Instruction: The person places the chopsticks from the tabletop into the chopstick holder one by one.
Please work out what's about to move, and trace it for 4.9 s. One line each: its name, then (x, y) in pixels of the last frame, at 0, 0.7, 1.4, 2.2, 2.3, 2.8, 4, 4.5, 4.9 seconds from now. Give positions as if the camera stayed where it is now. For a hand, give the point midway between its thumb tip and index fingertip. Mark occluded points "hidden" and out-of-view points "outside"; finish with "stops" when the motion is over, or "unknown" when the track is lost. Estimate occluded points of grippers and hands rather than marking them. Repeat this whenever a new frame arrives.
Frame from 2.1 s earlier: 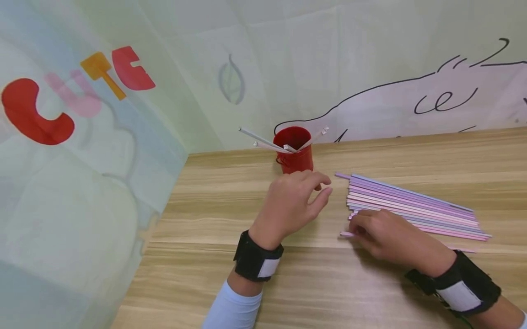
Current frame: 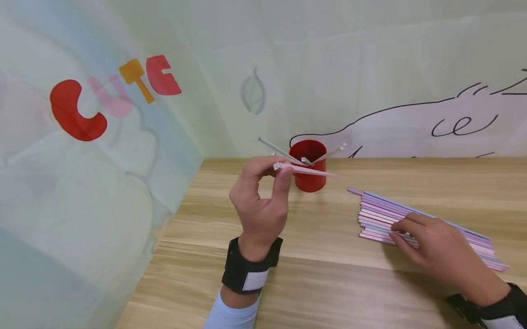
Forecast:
pink chopstick: (431, 252) (431, 252) (431, 252) (431, 252) (431, 252) (428, 252) (420, 262) (411, 262) (397, 252)
left hand: (278, 164) (288, 160) (302, 155) (312, 166) (313, 167) (317, 175) (338, 195) (349, 210) (350, 228)
right hand: (379, 233) (382, 239) (381, 242) (383, 242) (383, 242) (384, 244) (379, 257) (373, 256) (368, 247)

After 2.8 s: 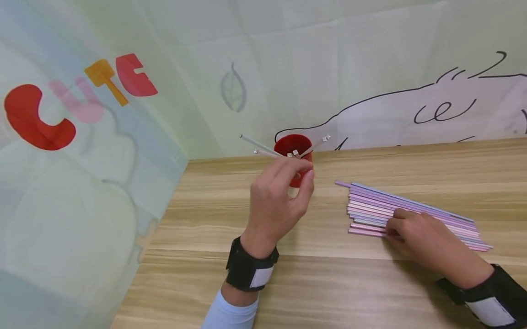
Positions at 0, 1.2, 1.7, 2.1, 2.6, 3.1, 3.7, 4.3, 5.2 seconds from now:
pink chopstick: (417, 240) (410, 251) (402, 252) (387, 243) (368, 229) (348, 220) (326, 202) (294, 177) (277, 158)
left hand: (302, 170) (325, 190) (337, 204) (339, 222) (336, 213) (329, 200) (313, 188) (282, 170) (260, 154)
right hand: (374, 235) (370, 249) (364, 249) (358, 240) (355, 236) (354, 239) stops

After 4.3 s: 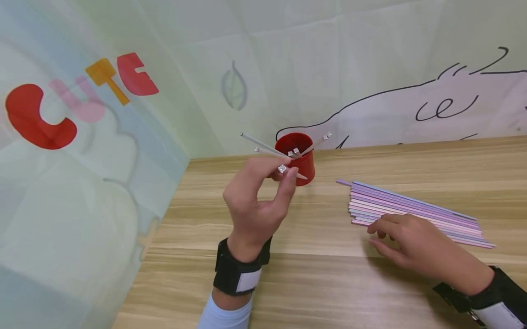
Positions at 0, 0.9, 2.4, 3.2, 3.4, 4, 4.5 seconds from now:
pink chopstick: (294, 174) (277, 155) (297, 156) hidden hidden hidden hidden
pink chopstick: (423, 234) (423, 234) (423, 233) (424, 240) (418, 244) (405, 244) (389, 233)
left hand: (282, 167) (260, 152) (292, 164) (326, 186) (330, 190) (340, 206) (341, 217)
right hand: (358, 237) (358, 239) (369, 229) (372, 235) (368, 239) (355, 233) (358, 230)

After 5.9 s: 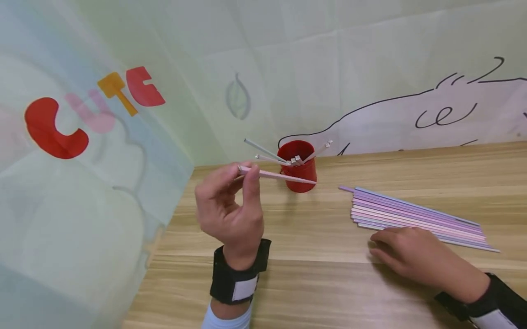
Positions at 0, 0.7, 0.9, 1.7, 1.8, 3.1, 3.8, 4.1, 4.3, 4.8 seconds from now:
pink chopstick: (278, 176) (288, 163) (296, 162) (296, 159) hidden hidden hidden hidden hidden hidden
light blue chopstick: (428, 238) (428, 238) (428, 238) (428, 237) (428, 237) (429, 242) (414, 246) (408, 246) (401, 246) (381, 235)
left hand: (238, 171) (279, 168) (289, 165) (297, 158) (298, 157) (313, 182) (336, 205) (341, 211) (340, 221) (335, 216)
right hand: (360, 245) (358, 245) (363, 237) (382, 234) (382, 234) (381, 237) (372, 241) (368, 240) (364, 238) (359, 231)

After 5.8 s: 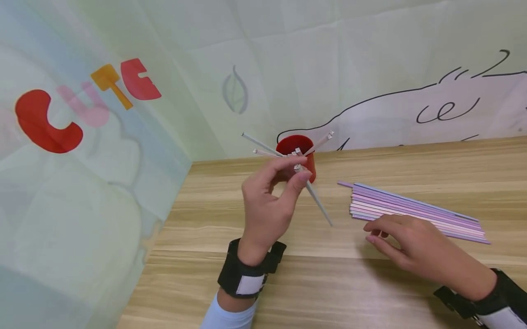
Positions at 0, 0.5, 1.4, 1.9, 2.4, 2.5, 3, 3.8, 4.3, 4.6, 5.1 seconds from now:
light blue chopstick: (315, 196) (282, 172) (265, 159) (282, 159) (293, 159) (294, 159) (293, 159) hidden hidden hidden hidden
light blue chopstick: hidden hidden hidden hidden (417, 228) (417, 228) (418, 229) (418, 231) (411, 221) (398, 217) (376, 213)
left hand: (298, 169) (258, 157) (241, 156) (262, 154) (277, 161) (277, 162) (278, 167) (286, 186) (306, 196) (321, 200) (319, 202)
right hand: (353, 233) (356, 231) (362, 236) (357, 229) (374, 218) (375, 221) (375, 222) (375, 224) (370, 219) (361, 213) (349, 210)

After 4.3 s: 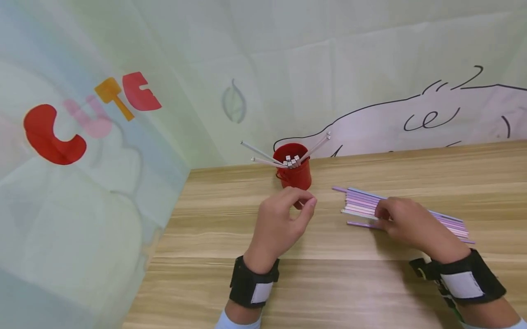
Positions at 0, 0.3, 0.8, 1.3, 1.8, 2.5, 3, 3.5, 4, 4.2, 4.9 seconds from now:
light blue chopstick: (402, 222) (389, 219) (370, 215) (312, 193) (300, 184) (292, 173) (304, 168) (310, 152) stops
purple chopstick: (410, 233) (410, 233) (410, 233) (410, 233) (410, 233) (410, 233) (410, 233) (409, 232) (409, 232) (409, 233) (389, 236)
left hand: (304, 200) (318, 204) (317, 205) (280, 184) (265, 180) (273, 182) (296, 177) (284, 165) (288, 172) (294, 179) (311, 193)
right hand: (364, 221) (355, 215) (345, 213) (345, 215) (345, 215) (349, 218) (350, 218) (352, 223) (357, 226) (357, 228) (343, 227)

